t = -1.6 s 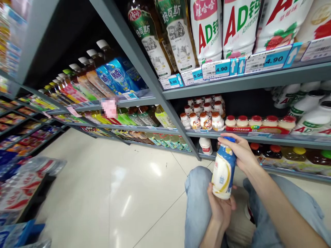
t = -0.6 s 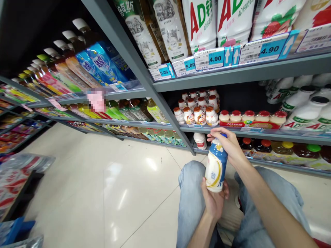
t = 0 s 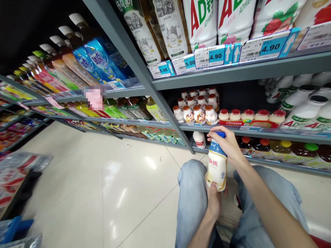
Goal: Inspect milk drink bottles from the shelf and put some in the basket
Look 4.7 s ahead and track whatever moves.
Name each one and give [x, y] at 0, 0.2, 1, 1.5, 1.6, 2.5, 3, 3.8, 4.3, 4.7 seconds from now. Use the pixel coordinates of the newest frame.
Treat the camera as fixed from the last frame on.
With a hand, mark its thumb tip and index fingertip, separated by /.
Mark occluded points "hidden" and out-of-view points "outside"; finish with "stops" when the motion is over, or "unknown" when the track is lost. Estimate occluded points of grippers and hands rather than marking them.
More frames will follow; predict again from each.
blue-capped milk drink bottle: [217, 163] [218, 161] [222, 160] [220, 160] [219, 160] [219, 160] [220, 165] [223, 167] [225, 172] [222, 172]
right hand: [209, 134]/[211, 131] [209, 135]/[211, 131] [214, 133]/[217, 130] [213, 133]/[215, 130] [212, 133]/[214, 130] [213, 133]/[214, 132] [214, 136]/[216, 134] [209, 139]/[210, 139] [208, 144]/[208, 143] [205, 144]/[204, 144]

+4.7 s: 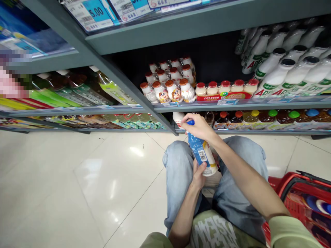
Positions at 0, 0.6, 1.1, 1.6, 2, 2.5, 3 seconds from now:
blue-capped milk drink bottle: [201, 149] [201, 150] [198, 157] [201, 154] [195, 156] [203, 152] [197, 154]
left hand: [204, 161]/[206, 153] [200, 158]/[204, 155] [191, 162]/[209, 153] [199, 159]/[208, 155] [188, 159]/[205, 154] [200, 155]/[206, 152] [189, 156]/[208, 151]
right hand: [182, 125]/[182, 126] [179, 126]/[180, 127] [178, 127]/[178, 127] [177, 128]/[177, 129] [179, 129]/[176, 129] [191, 126]/[190, 124] [184, 124]/[188, 125]

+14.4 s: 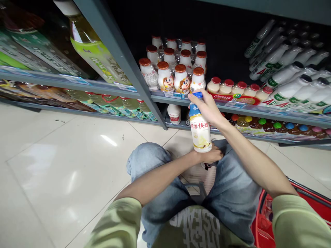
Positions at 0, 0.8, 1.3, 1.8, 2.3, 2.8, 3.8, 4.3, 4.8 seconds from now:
blue-capped milk drink bottle: [200, 124] [201, 125] [201, 125] [201, 125] [200, 123] [203, 123] [202, 124] [205, 126] [203, 133]
left hand: [217, 158]/[217, 157] [217, 159]/[216, 159] [217, 159]/[217, 158] [218, 159]/[217, 158] [218, 158]/[218, 158] [220, 159]/[219, 158] [220, 159]/[219, 158] [220, 161]/[220, 160] [220, 165]/[219, 163]
right hand: [189, 93]/[191, 96] [189, 100]/[193, 98] [190, 100]/[193, 97] [190, 100]/[193, 97] [187, 97]/[192, 98] [191, 101]/[195, 102] [194, 97]/[195, 101] [195, 101]/[200, 104] [190, 108]/[196, 108]

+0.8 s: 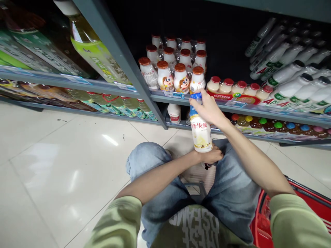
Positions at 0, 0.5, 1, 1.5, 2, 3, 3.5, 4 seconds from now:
blue-capped milk drink bottle: [200, 125] [201, 124] [200, 124] [200, 123] [202, 122] [201, 123] [204, 126] [203, 133]
right hand: [189, 100]/[193, 97] [190, 99]/[193, 97] [190, 99]/[192, 97] [187, 97]/[191, 97] [191, 100]/[194, 102] [193, 96]/[195, 100] [194, 101]/[200, 104] [190, 107]/[196, 107]

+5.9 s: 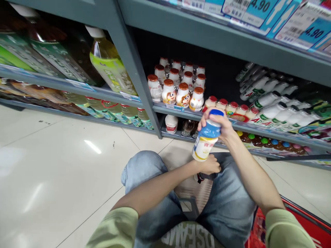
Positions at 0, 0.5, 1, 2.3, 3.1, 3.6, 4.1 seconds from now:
blue-capped milk drink bottle: [207, 137] [226, 152] [237, 147] [225, 126] [220, 134] [221, 126] outside
right hand: [209, 117]/[208, 119] [260, 133]/[239, 132] [282, 114]/[263, 113] unknown

